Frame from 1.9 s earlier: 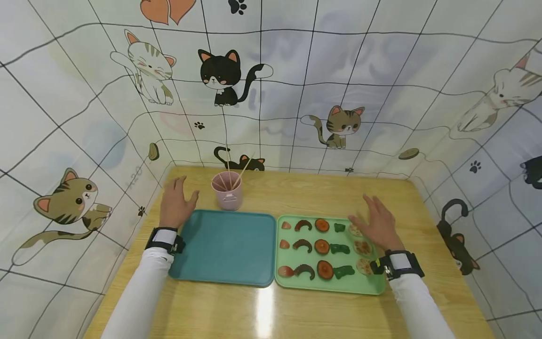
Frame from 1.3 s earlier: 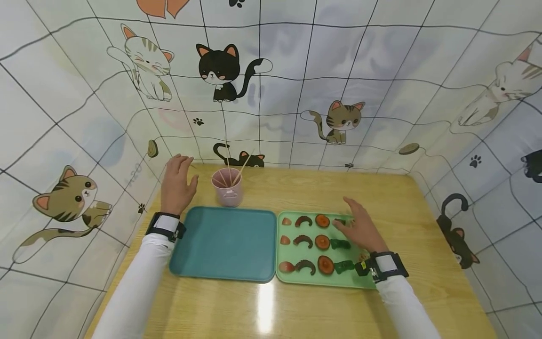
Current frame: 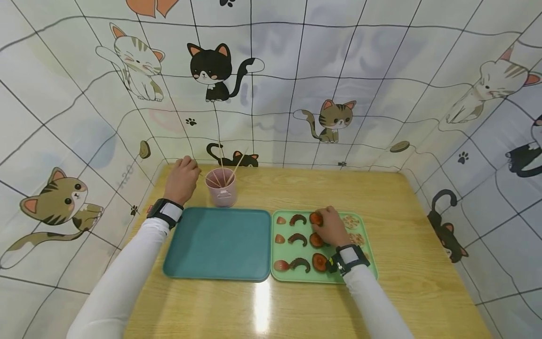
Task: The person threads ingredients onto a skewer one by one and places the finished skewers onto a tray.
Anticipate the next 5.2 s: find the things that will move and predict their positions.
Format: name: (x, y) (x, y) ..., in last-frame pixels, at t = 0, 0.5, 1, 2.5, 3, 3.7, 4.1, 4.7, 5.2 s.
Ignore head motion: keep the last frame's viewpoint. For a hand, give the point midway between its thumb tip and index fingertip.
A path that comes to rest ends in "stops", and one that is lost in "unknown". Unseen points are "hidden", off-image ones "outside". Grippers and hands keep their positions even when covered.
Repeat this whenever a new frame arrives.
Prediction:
wooden skewer: (207, 179) (203, 174) (190, 174) (233, 190) (255, 206) (270, 225) (271, 226) (274, 225) (275, 223)
brown-orange mushroom cap: (316, 218) (317, 218) (321, 216) (322, 195) (320, 193) (309, 197) (307, 198) (302, 202) (291, 209)
left hand: (198, 172) (192, 169) (178, 173) (223, 206) (243, 224) (254, 242) (256, 243) (259, 242) (263, 239)
right hand: (318, 219) (318, 218) (322, 216) (325, 194) (323, 193) (313, 196) (311, 198) (306, 203) (294, 211)

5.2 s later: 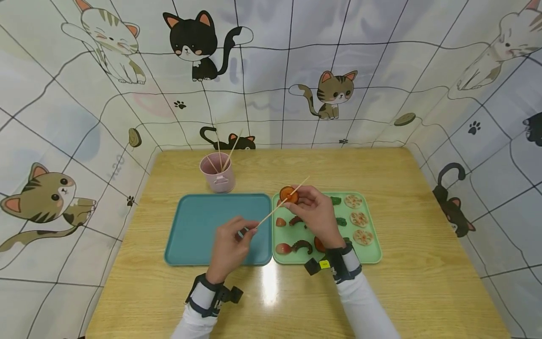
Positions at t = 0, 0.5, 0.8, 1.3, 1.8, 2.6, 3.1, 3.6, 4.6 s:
wooden skewer: (274, 210) (275, 206) (275, 206) (275, 205) (269, 204) (255, 201) (255, 202) (257, 203) (260, 206)
brown-orange mushroom cap: (289, 195) (278, 203) (275, 205) (271, 209) (265, 208) (251, 207) (251, 208) (253, 209) (255, 211)
brown-orange mushroom cap: (318, 223) (318, 223) (318, 223) (318, 223) (318, 223) (318, 223) (318, 221) (319, 217) (313, 195)
left hand: (261, 228) (264, 223) (264, 223) (265, 223) (259, 221) (245, 220) (245, 221) (247, 221) (249, 223)
right hand: (293, 197) (281, 206) (279, 208) (274, 212) (275, 210) (320, 204) (322, 221) (321, 218) (323, 193)

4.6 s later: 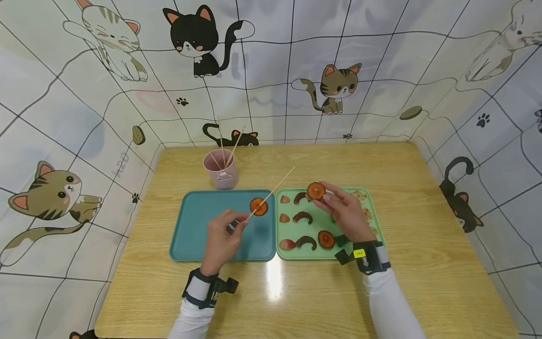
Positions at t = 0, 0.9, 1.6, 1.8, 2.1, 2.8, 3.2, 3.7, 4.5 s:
wooden skewer: (263, 202) (273, 206) (275, 207) (275, 207) (275, 209) (274, 210) (275, 211) (274, 212) (276, 216)
brown-orange mushroom cap: (258, 207) (266, 213) (267, 214) (267, 215) (267, 216) (266, 218) (267, 222) (266, 220) (267, 225)
brown-orange mushroom cap: (316, 191) (315, 174) (315, 175) (314, 177) (313, 178) (313, 180) (312, 182) (311, 183) (312, 187)
left hand: (252, 220) (258, 225) (260, 227) (260, 228) (260, 228) (259, 229) (258, 230) stops
right hand: (326, 190) (325, 171) (321, 173) (321, 173) (319, 175) (317, 178) (317, 180) (316, 181) (316, 187)

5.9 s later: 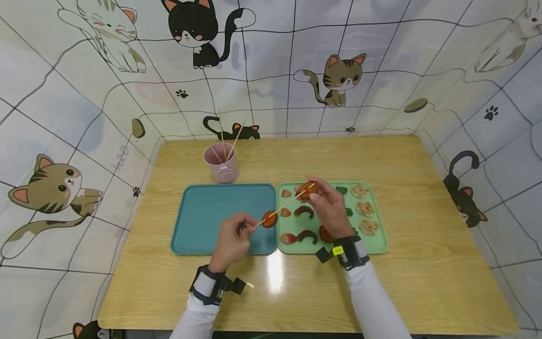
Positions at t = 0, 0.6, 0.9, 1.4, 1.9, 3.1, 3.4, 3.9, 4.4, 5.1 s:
wooden skewer: (279, 210) (280, 211) (279, 211) (280, 209) (283, 207) (284, 197) (284, 196) (284, 197) (280, 200) (270, 198)
brown-orange mushroom cap: (269, 219) (272, 220) (271, 220) (271, 219) (278, 216) (275, 208) (273, 206) (273, 208) (268, 208) (260, 206)
brown-orange mushroom cap: (307, 190) (308, 190) (306, 190) (306, 190) (291, 200) (290, 195) (289, 193) (288, 196) (285, 198) (276, 195)
left hand: (258, 228) (261, 231) (260, 229) (258, 229) (265, 227) (269, 216) (264, 214) (270, 217) (265, 218) (258, 217)
right hand: (312, 186) (311, 186) (310, 186) (311, 187) (298, 197) (293, 192) (292, 191) (291, 192) (302, 185) (324, 226)

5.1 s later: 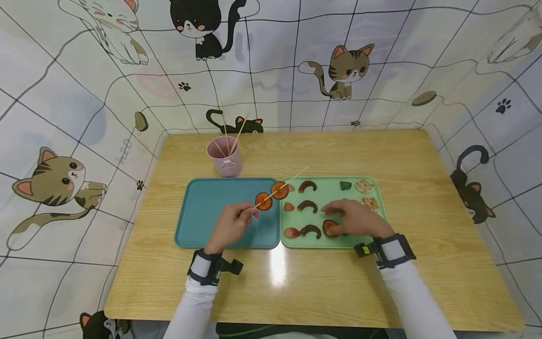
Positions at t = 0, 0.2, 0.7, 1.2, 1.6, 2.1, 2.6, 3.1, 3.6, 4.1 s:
wooden skewer: (274, 193) (274, 192) (274, 194) (278, 195) (283, 197) (287, 199) stops
brown-orange mushroom cap: (263, 202) (264, 202) (263, 203) (268, 203) (272, 205) (275, 208) stops
brown-orange mushroom cap: (279, 190) (279, 191) (280, 192) (284, 192) (290, 194) (292, 196) stops
brown-orange mushroom cap: (330, 228) (332, 228) (329, 210) (336, 183) (338, 173) (331, 171) (329, 172) stops
left hand: (261, 213) (261, 213) (261, 214) (264, 215) (269, 217) (271, 219) stops
right hand: (328, 222) (333, 230) (329, 212) (336, 183) (339, 171) (333, 167) (332, 167) (330, 168) (327, 171) (325, 173)

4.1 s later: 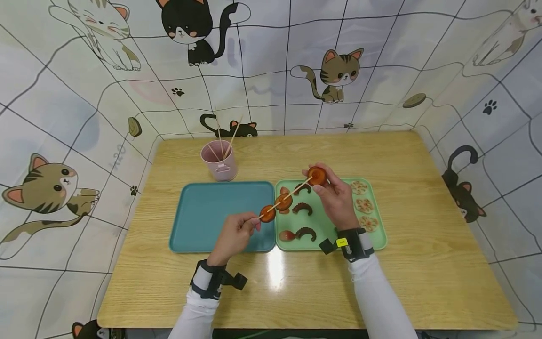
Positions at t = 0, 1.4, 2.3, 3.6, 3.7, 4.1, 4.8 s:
brown-orange mushroom cap: (317, 176) (317, 182) (317, 183) (320, 182) (319, 181) (317, 187) (314, 185)

